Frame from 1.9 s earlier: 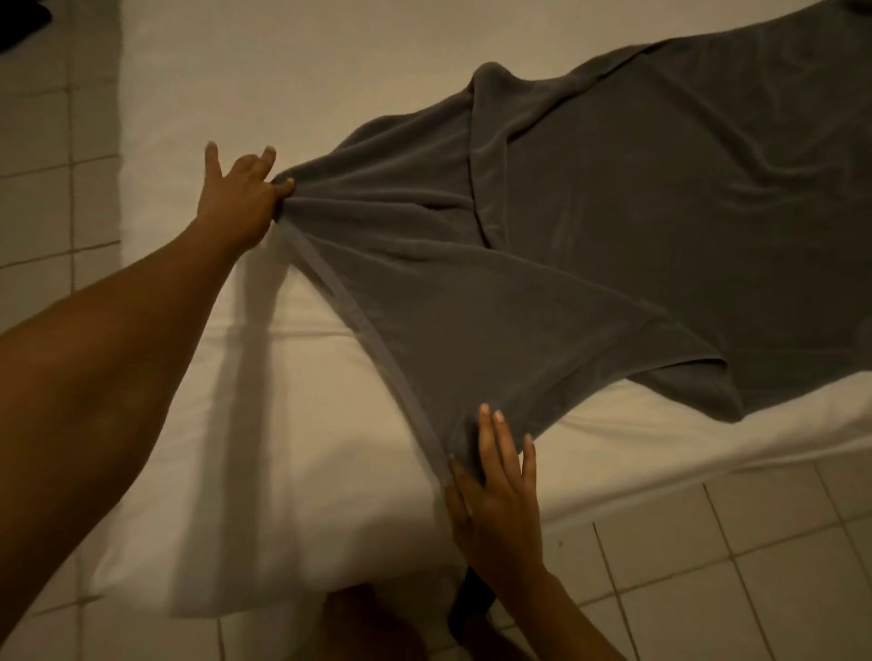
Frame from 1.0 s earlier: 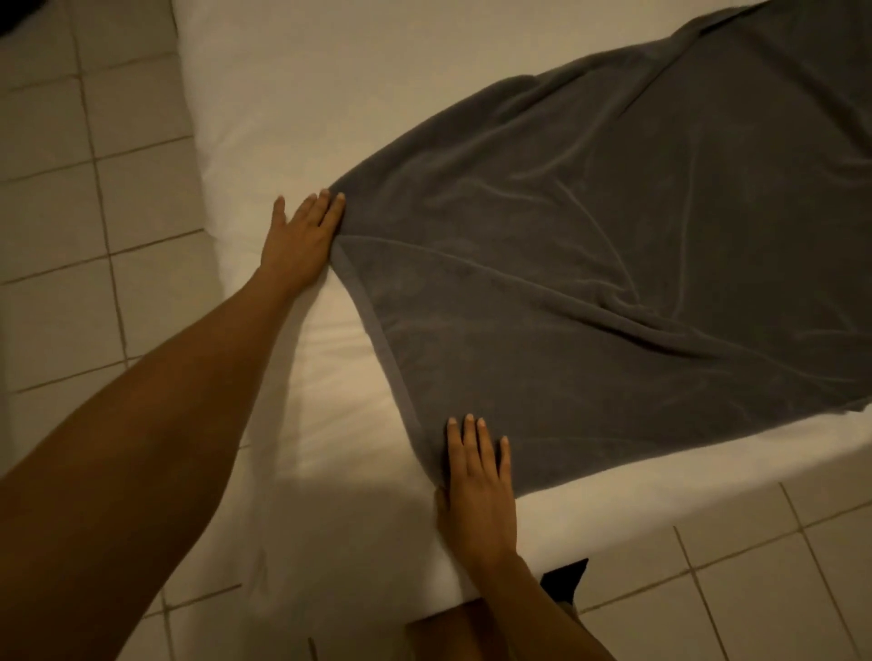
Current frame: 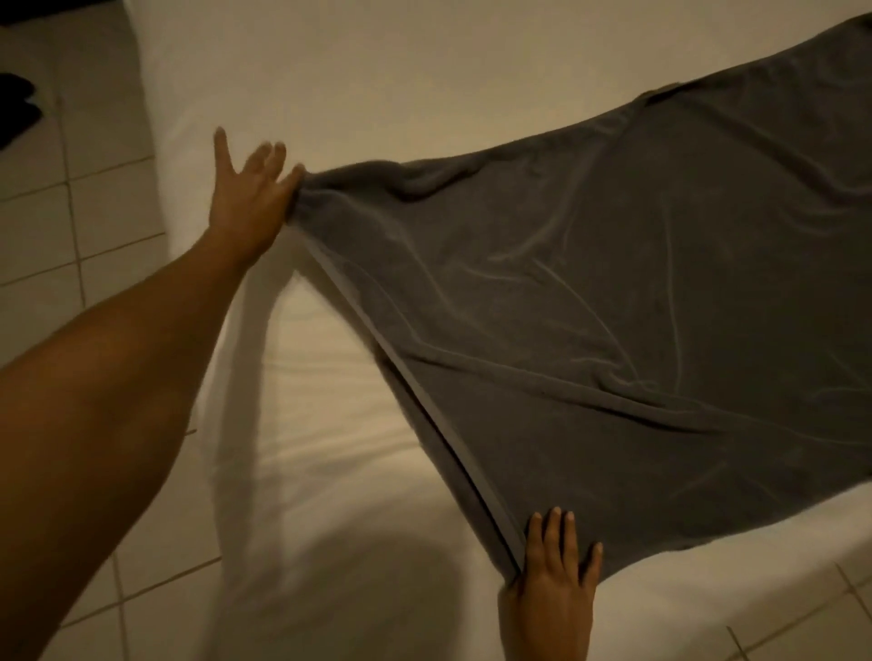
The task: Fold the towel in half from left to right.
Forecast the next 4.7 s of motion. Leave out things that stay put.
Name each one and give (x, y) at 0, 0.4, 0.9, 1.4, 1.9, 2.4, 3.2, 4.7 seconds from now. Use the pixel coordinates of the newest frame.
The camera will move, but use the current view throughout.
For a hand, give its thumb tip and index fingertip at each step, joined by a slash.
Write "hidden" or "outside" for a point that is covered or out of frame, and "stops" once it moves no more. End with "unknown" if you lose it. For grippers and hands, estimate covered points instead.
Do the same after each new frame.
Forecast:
gray towel: (647, 300) (651, 299) (659, 304) (788, 272) outside outside outside outside
left hand: (285, 204)/(292, 161) (314, 283)/(329, 252) (322, 261)/(327, 247) (429, 174)/(430, 148) (628, 39)/outside outside outside outside
right hand: (525, 572)/(539, 519) (502, 543)/(508, 509) (510, 535)/(513, 521) (631, 515)/(611, 499) outside outside outside outside

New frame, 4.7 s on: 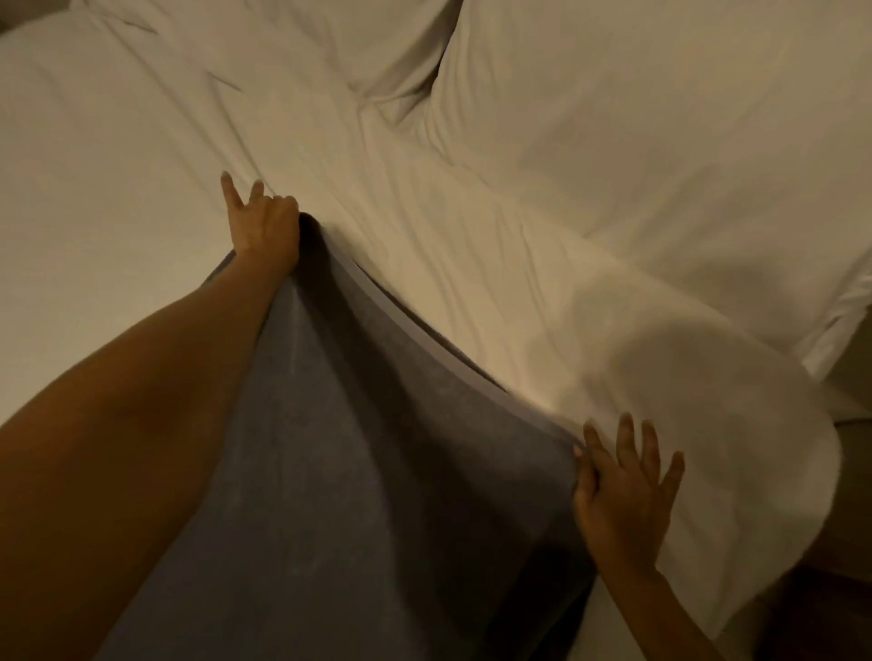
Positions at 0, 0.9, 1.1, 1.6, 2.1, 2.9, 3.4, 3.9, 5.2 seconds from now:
gray towel: (361, 497) (321, 457) (321, 457) (320, 438) (295, 520) (295, 520) (295, 520) (292, 516) (286, 534)
left hand: (286, 234)/(280, 215) (332, 300)/(334, 260) (303, 280)/(296, 249) (287, 211)/(276, 191) (364, 386)/(337, 354) outside outside outside outside
right hand: (584, 440)/(592, 431) (474, 428)/(487, 397) (471, 424)/(484, 395) (468, 424)/(480, 396) (468, 428)/(479, 388) (566, 641)/(557, 546) (573, 570)/(539, 521) (532, 625)/(473, 613) (571, 543)/(529, 507)

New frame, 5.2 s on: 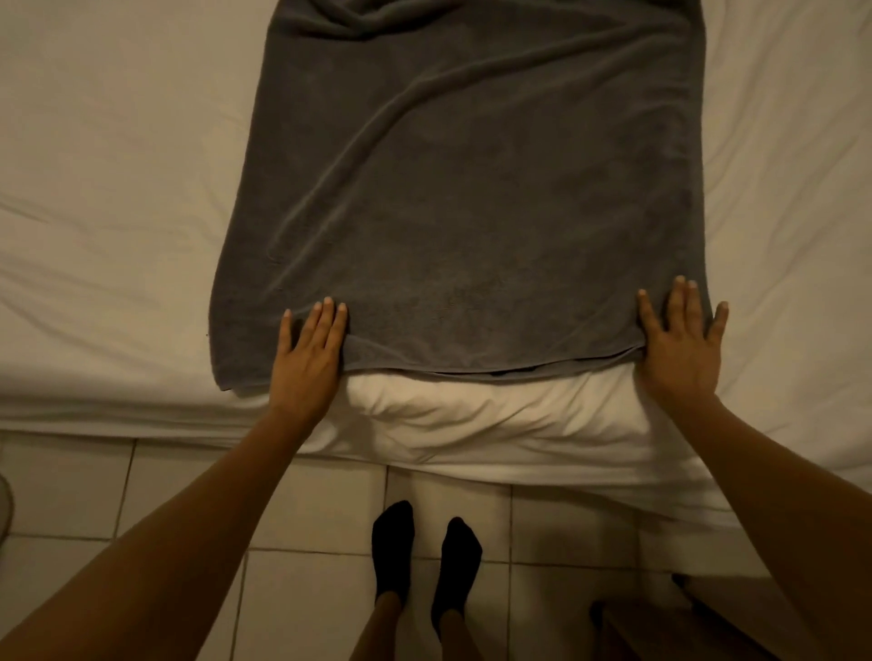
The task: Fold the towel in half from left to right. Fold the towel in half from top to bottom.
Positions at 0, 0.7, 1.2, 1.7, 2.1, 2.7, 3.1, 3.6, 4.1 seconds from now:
gray towel: (470, 177) (476, 172) (478, 182) (471, 254) (457, 270) (465, 216) (470, 218) (467, 201) (469, 185)
left hand: (334, 357)/(334, 308) (316, 333)/(314, 289) (301, 350)/(292, 307) (213, 491)/(234, 424) (203, 480)/(219, 419) (210, 268)/(216, 206) (241, 167)/(252, 124) (256, 66)/(264, 33) outside
right hand: (645, 341)/(649, 291) (649, 347)/(652, 307) (661, 374)/(658, 325) (660, 521)/(659, 460) (666, 560)/(661, 484) (715, 383)/(721, 321) (703, 275)/(711, 237) (697, 156)/(715, 120) (705, 79)/(730, 41)

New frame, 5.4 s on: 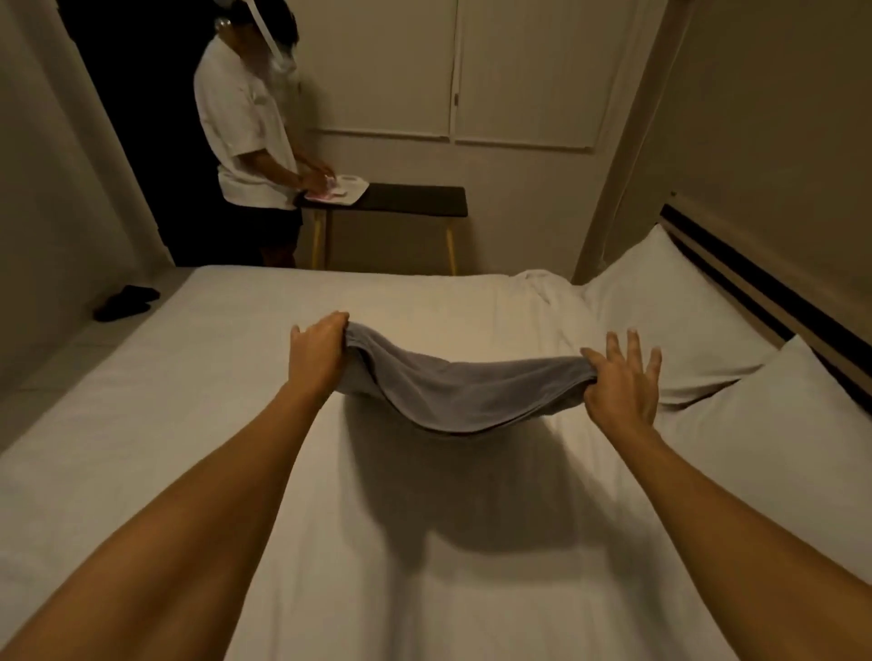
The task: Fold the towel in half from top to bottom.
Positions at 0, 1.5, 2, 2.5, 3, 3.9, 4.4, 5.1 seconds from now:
gray towel: (461, 388) outside (438, 640) (432, 584) (437, 564) (428, 546) stops
left hand: (342, 336)/(344, 317) outside outside (298, 569)/(305, 536) (324, 491)/(327, 486) (384, 486)/(374, 466) (372, 485)/(359, 464) (331, 563)/(318, 538)
right hand: (593, 376)/(587, 345) outside outside (572, 574)/(576, 560) (547, 493)/(546, 490) (502, 485)/(512, 467) (507, 489)/(517, 472) (462, 560)/(474, 538)

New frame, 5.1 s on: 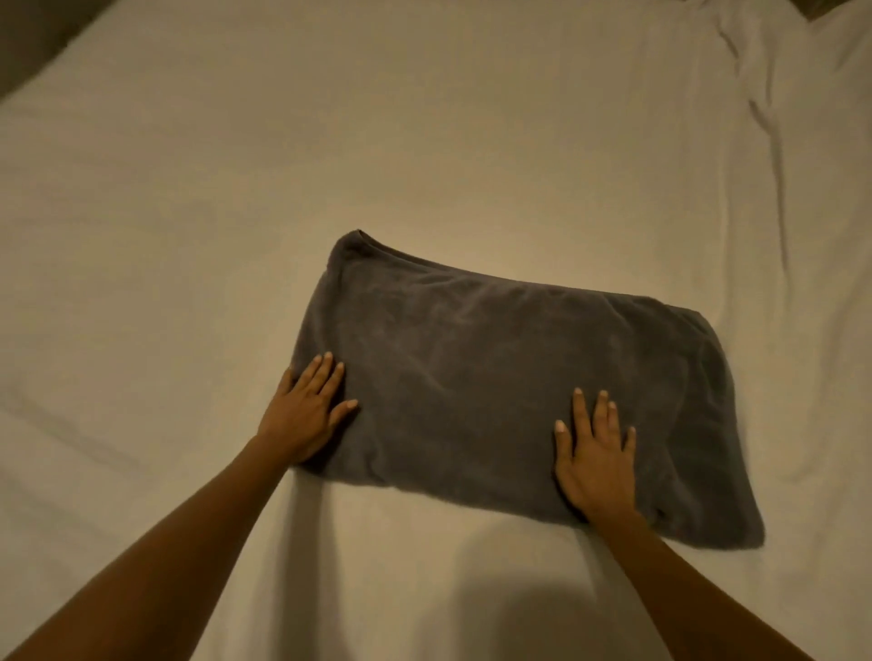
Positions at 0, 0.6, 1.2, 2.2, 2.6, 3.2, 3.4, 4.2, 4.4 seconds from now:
gray towel: (518, 395) (518, 395) (461, 419) (417, 476) (417, 476) (404, 468) (406, 454) (487, 455) (511, 464)
left hand: (358, 400)/(340, 359) (302, 452)/(313, 401) (194, 524)/(228, 474) (178, 410)/(216, 374) (233, 399)/(255, 353) (245, 384)/(281, 358) (248, 374)/(284, 350) (457, 328)/(469, 323) (519, 336)/(531, 330)
right hand: (563, 423)/(583, 392) (460, 491)/(471, 432) (434, 542)/(440, 476) (173, 520)/(234, 484) (135, 553)/(233, 515) (145, 582)/(240, 544) (193, 579)/(261, 543) (502, 512)/(521, 505) (567, 515)/(584, 511)

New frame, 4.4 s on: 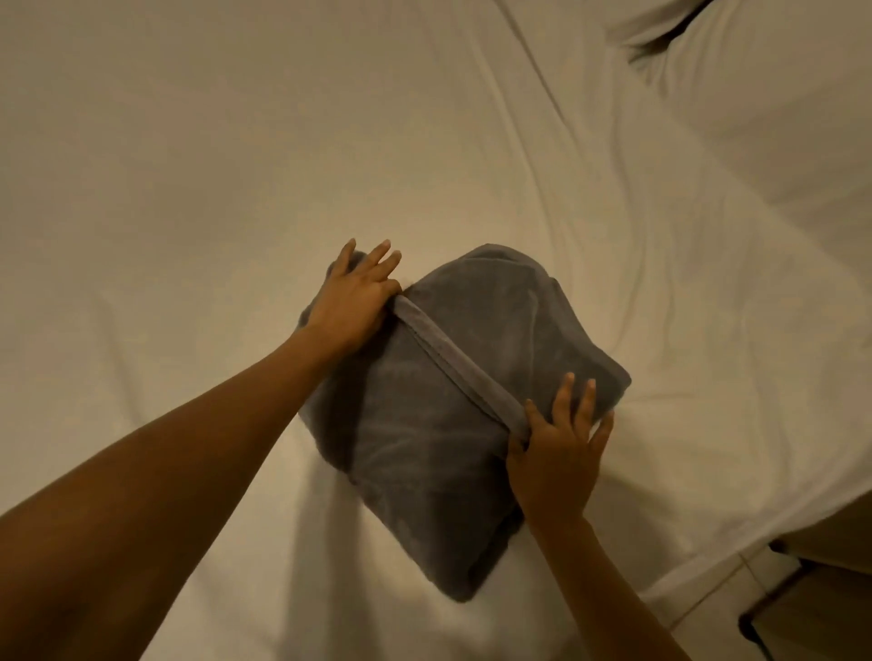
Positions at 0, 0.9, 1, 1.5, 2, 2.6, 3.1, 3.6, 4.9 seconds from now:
gray towel: (456, 409) (500, 372) (500, 371) (500, 371) (510, 374) (507, 367) stops
left hand: (398, 297)/(405, 284) (539, 247)/(541, 206) (542, 258)/(531, 215) (534, 275)/(525, 242) (498, 238)/(488, 225) (483, 247)/(475, 241) (477, 254)/(467, 254) (472, 228)/(465, 219) (493, 314)/(470, 278)
right hand: (521, 420)/(531, 406) (625, 346)/(645, 311) (615, 333)/(638, 298) (585, 353)/(598, 326) (555, 263)/(556, 251) (526, 247)/(527, 254) (527, 260)/(530, 254) (534, 245)/(533, 237) (521, 313)/(524, 280)

